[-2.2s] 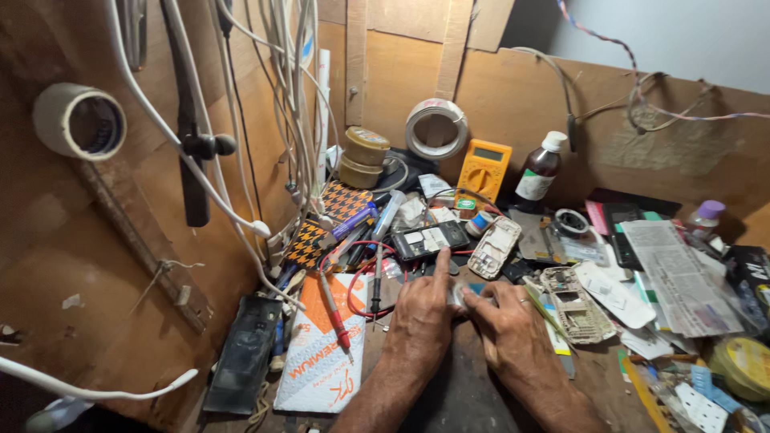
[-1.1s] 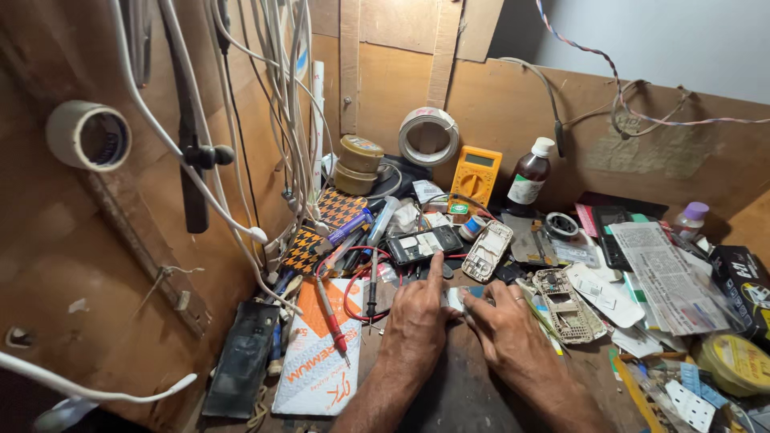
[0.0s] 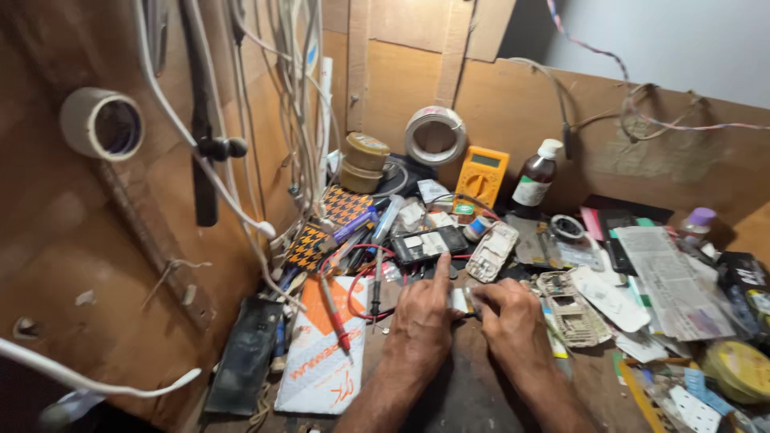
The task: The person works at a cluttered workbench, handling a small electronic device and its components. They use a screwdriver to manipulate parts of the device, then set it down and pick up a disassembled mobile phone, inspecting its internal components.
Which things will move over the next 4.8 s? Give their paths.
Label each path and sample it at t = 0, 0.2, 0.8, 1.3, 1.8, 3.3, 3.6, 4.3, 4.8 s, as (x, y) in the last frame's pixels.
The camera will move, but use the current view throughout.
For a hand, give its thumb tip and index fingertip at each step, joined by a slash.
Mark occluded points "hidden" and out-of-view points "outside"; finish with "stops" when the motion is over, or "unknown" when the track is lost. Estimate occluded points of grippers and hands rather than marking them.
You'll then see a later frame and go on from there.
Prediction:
crumpled clear plastic bag: (474, 295) (476, 300) (541, 327) (488, 327) (485, 329) (464, 297) (477, 290) (503, 300) (481, 285)
left hand: (460, 314)/(442, 252) (459, 316)/(442, 253) (454, 313)/(437, 254) (450, 306)/(432, 251) (449, 315)/(432, 254) (443, 314)/(420, 250) stops
right hand: (480, 300)/(479, 290) (486, 310)/(478, 302) (556, 326)/(551, 316) (499, 330)/(488, 311) (495, 335)/(486, 322) (487, 320)/(464, 296) (489, 306)/(479, 281) (514, 307)/(496, 286) (485, 292)/(483, 281)

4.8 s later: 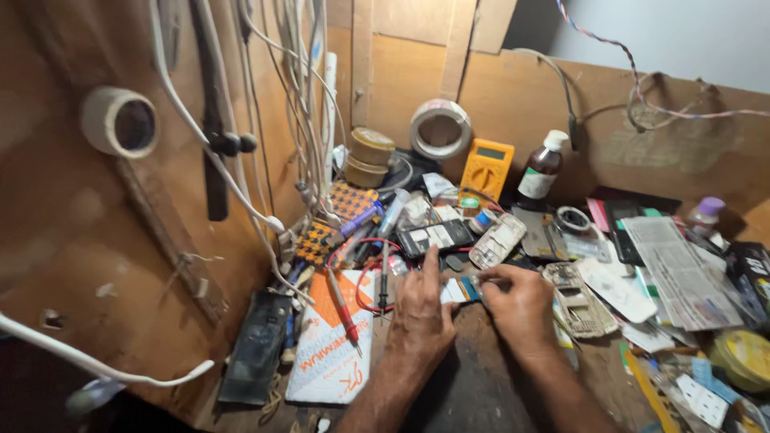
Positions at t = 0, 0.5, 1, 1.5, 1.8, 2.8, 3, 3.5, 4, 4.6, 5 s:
blue phone circuit board with white display: (463, 290) (452, 289) (456, 291) (464, 296) (466, 302) (471, 298) (466, 299) (476, 304) (479, 299) (504, 305) (500, 310)
crumpled clear plastic bag: (484, 280) (474, 285) (464, 287) (465, 294) (488, 288) (489, 284) (478, 286) (468, 302) (539, 297) (550, 315) (551, 318)
right hand: (487, 288)/(485, 276) (478, 308)/(474, 280) (476, 303)/(464, 287) (487, 318)/(466, 296) (506, 302)/(487, 285) (512, 303)/(494, 280) (499, 302)/(484, 280) (498, 327)/(472, 302) (557, 321)/(547, 298) (572, 339)/(566, 318) (571, 339)/(572, 314)

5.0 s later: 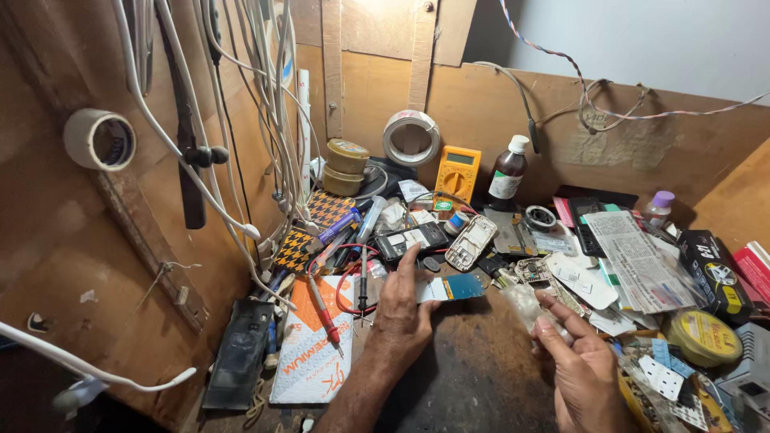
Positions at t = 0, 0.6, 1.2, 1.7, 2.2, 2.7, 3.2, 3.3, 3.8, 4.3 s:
crumpled clear plastic bag: (523, 306) (525, 300) (497, 289) (457, 307) (404, 307) (442, 298) (444, 275) (442, 270) (458, 284) (477, 304)
left hand: (433, 304)/(415, 244) (421, 286)/(405, 242) (457, 322)/(450, 308) (455, 333)/(457, 332) (404, 320)/(407, 329) (444, 318)/(440, 321) (442, 290)/(445, 293) (436, 281)/(437, 285) (462, 305)/(462, 311) (463, 311)/(462, 313)
right hand: (541, 323)/(542, 300) (545, 316)/(566, 290) (516, 322)/(523, 296) (469, 342)/(486, 308) (552, 322)/(468, 321) (498, 337)/(440, 321) (503, 325)/(456, 307) (502, 325)/(459, 307) (469, 317)/(477, 306) (472, 322)/(484, 320)

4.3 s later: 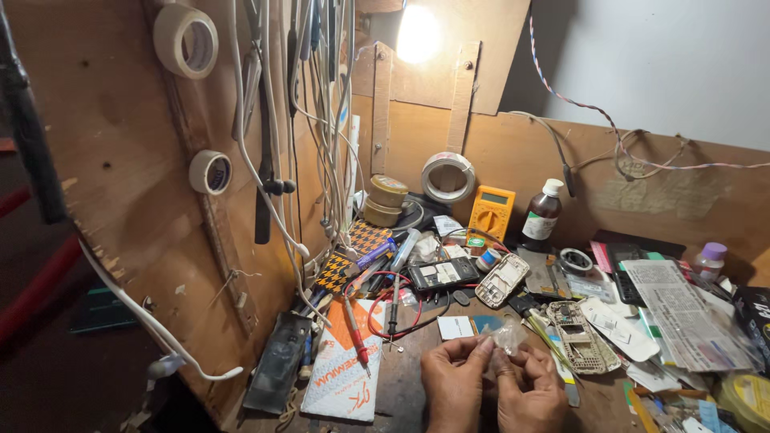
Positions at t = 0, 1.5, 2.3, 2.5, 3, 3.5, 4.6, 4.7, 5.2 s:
crumpled clear plastic bag: (505, 339) (507, 269) (592, 286) stops
small white labelled packet: (449, 226) (449, 226) (449, 226) (449, 226) (451, 218) (448, 214) (466, 242) (464, 242) (453, 234)
left hand: (489, 341)/(488, 344) (509, 282)/(500, 286) (442, 213)/(442, 203) (434, 215)/(433, 214) (433, 214)/(432, 208) (431, 217)/(426, 206) (448, 246)/(448, 236) (446, 247)/(446, 236) (446, 247)/(439, 233)
right hand: (499, 354)/(510, 354) (519, 346)/(524, 348) (516, 351)/(524, 355) (515, 352)/(522, 355) (513, 353)/(521, 357) (517, 352)/(524, 357) stops

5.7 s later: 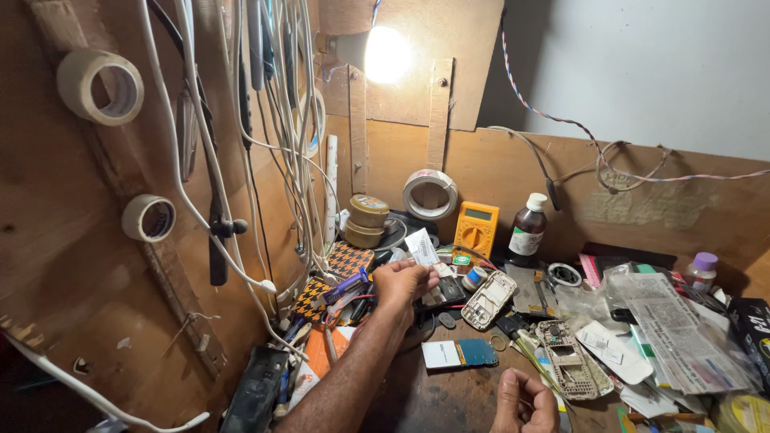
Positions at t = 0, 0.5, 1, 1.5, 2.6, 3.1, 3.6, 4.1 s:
left hand: (425, 269)/(420, 264) (429, 259)/(429, 258) (413, 228)/(412, 239) (402, 249)/(410, 236) (435, 371)/(435, 329) stops

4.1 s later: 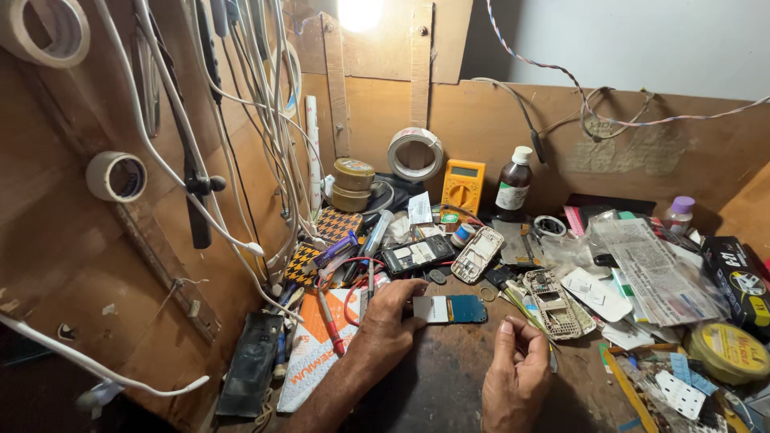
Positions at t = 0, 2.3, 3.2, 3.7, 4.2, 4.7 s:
blue phone circuit board with white display: (449, 309) (449, 307) (449, 307) (449, 306) (443, 293) (442, 293)
purple soldering iron: hidden hidden (533, 287) (530, 329) (521, 336) (517, 342)
left hand: (423, 322)/(426, 288) (599, 323)/(614, 343) (515, 312)/(521, 312) (437, 317)/(433, 268) (431, 305)/(420, 256) (430, 305)/(419, 256)

